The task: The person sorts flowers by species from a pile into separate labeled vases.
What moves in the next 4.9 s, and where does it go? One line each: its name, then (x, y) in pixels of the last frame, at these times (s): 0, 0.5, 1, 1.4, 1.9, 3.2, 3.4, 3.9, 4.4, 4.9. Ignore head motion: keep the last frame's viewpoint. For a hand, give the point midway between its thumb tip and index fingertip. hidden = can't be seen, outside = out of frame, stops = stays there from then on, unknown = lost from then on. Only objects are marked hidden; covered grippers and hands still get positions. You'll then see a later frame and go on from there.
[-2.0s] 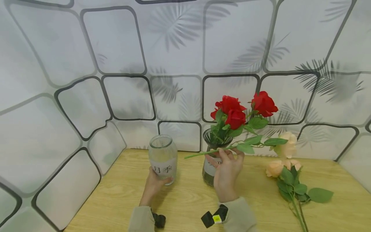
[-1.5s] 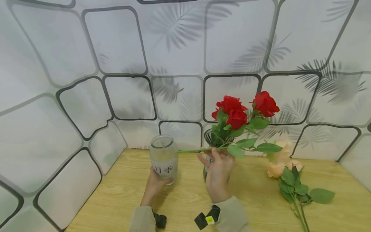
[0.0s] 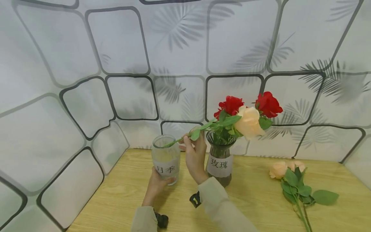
peach rose with green stem: (213, 126) (192, 111) (180, 119) (171, 123) stops
right hand: (185, 135) (176, 131) (174, 136) (177, 140) (186, 152) (231, 174) (241, 173) (268, 176) (287, 182) (300, 190)

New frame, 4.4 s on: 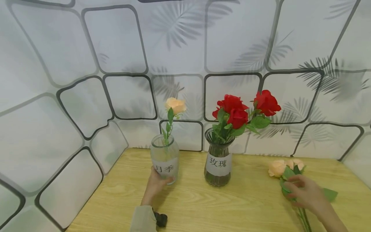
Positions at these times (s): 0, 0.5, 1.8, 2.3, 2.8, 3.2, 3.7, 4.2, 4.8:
peach rose with green stem: (286, 182) (286, 182) (286, 182) (291, 188) (284, 185) (285, 177) (294, 174) (295, 171) (290, 169)
right hand: (285, 180) (298, 188) (296, 204) (295, 207) (287, 198) (289, 189) (293, 183) (294, 176) (286, 176)

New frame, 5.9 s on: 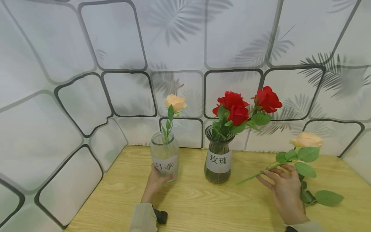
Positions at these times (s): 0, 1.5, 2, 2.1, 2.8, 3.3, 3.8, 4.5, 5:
peach rose with green stem: (284, 162) (262, 154) (253, 153) (251, 153) (241, 152) (231, 150) (219, 146) (199, 123) (170, 118)
right hand: (273, 167) (243, 159) (234, 157) (233, 156) (221, 151) (213, 148) (198, 142) (182, 132) (168, 132)

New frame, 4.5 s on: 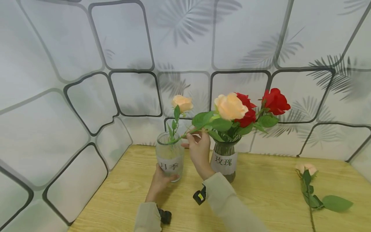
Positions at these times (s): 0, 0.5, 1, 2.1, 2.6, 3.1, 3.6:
peach rose with green stem: (204, 124) (175, 118) (161, 136) stops
right hand: (187, 133) (174, 132) (169, 138) (204, 161) (229, 168) (251, 176) (269, 182)

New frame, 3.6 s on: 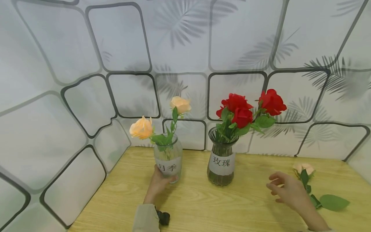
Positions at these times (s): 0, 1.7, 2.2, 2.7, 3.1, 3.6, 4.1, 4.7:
peach rose with dark leaves: (307, 189) (307, 189) (307, 191) (307, 193) (300, 190) (302, 175) (318, 168) (320, 164)

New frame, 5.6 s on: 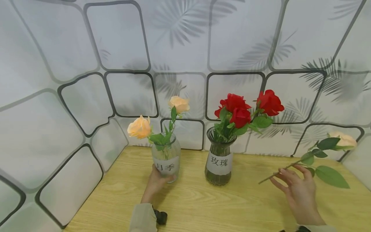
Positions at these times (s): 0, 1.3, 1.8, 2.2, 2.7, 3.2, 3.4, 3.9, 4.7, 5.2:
peach rose with dark leaves: (307, 157) (289, 156) (278, 156) (270, 155) (258, 154) (245, 150) (239, 148) (224, 135) (179, 112) (157, 126)
right hand: (288, 166) (260, 160) (251, 158) (242, 155) (229, 151) (215, 148) (210, 144) (193, 136) (173, 131) (168, 142)

